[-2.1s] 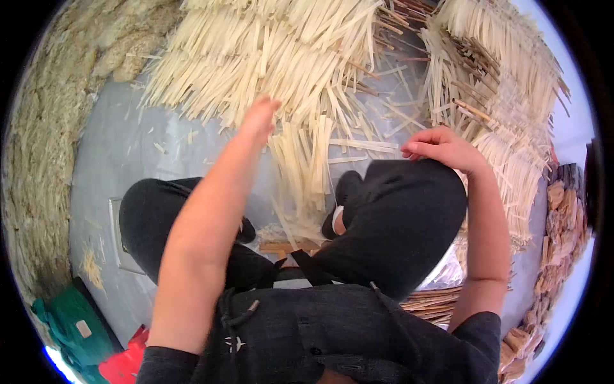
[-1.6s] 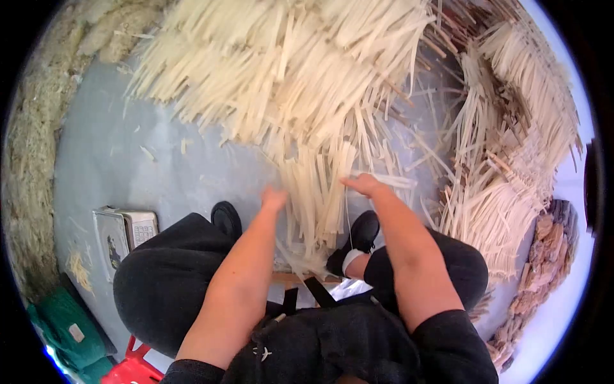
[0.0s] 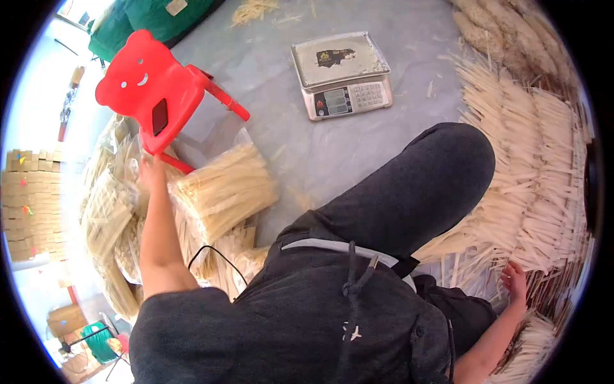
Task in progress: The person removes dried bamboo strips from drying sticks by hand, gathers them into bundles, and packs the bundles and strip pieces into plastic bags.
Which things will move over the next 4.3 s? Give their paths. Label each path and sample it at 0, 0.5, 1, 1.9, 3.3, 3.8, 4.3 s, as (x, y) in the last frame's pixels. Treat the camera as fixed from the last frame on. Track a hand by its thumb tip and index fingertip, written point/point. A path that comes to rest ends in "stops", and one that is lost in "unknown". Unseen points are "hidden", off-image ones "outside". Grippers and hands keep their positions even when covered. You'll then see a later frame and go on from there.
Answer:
clear plastic bag of bamboo strips: (224, 190) (233, 189) (242, 193) (239, 184) (245, 174) (245, 174) hidden
left hand: (158, 154)/(143, 156) (194, 185)/(178, 187) (210, 184)/(206, 179) (204, 164)/(203, 171) (445, 120)/(439, 112) (508, 167)/(508, 158) (501, 177)/(499, 155)
right hand: (511, 264)/(510, 259) (507, 261)/(508, 254) (506, 267)/(507, 260) (507, 260)/(508, 254) (520, 260)/(518, 259) (490, 221)/(485, 220) (491, 179)/(492, 178)

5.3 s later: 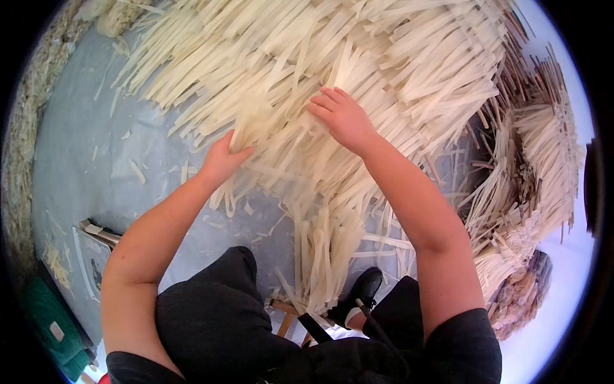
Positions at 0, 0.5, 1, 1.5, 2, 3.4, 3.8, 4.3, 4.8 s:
bundle of pale bamboo strips: (248, 130) (271, 149) (248, 149) (231, 169) (301, 260) (306, 275) stops
single pale bamboo strip: hidden hidden hidden hidden hidden hidden hidden (290, 242) (332, 158)
left hand: (252, 151)/(246, 135) (273, 179)/(267, 151) (270, 149)/(266, 136) (235, 131)/(241, 114) (314, 235)/(321, 233) (282, 263)/(270, 234) (281, 270)/(274, 239) (274, 268)/(265, 233) (268, 253)/(271, 227)
right hand: (327, 117)/(313, 108) (303, 129)/(299, 106) (362, 111)/(353, 117) (284, 235)/(280, 236) (296, 291)/(318, 228) (335, 232)/(341, 217) (305, 231)/(310, 216) (280, 246)/(283, 235) (331, 168)/(333, 161)

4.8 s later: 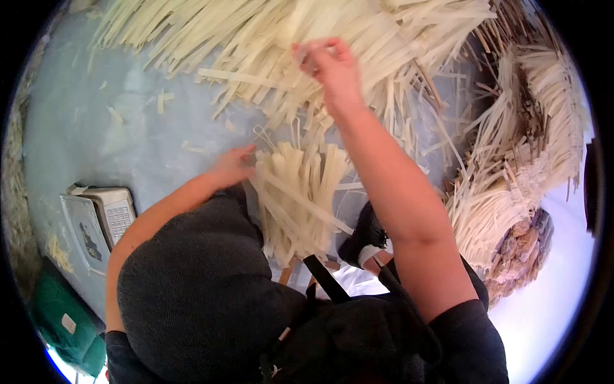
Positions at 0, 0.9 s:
single pale bamboo strip: (312, 38) (260, 100)
left hand: (254, 173)/(256, 145) (253, 135)/(252, 133)
right hand: (312, 48)/(313, 43) (395, 138)/(400, 132)

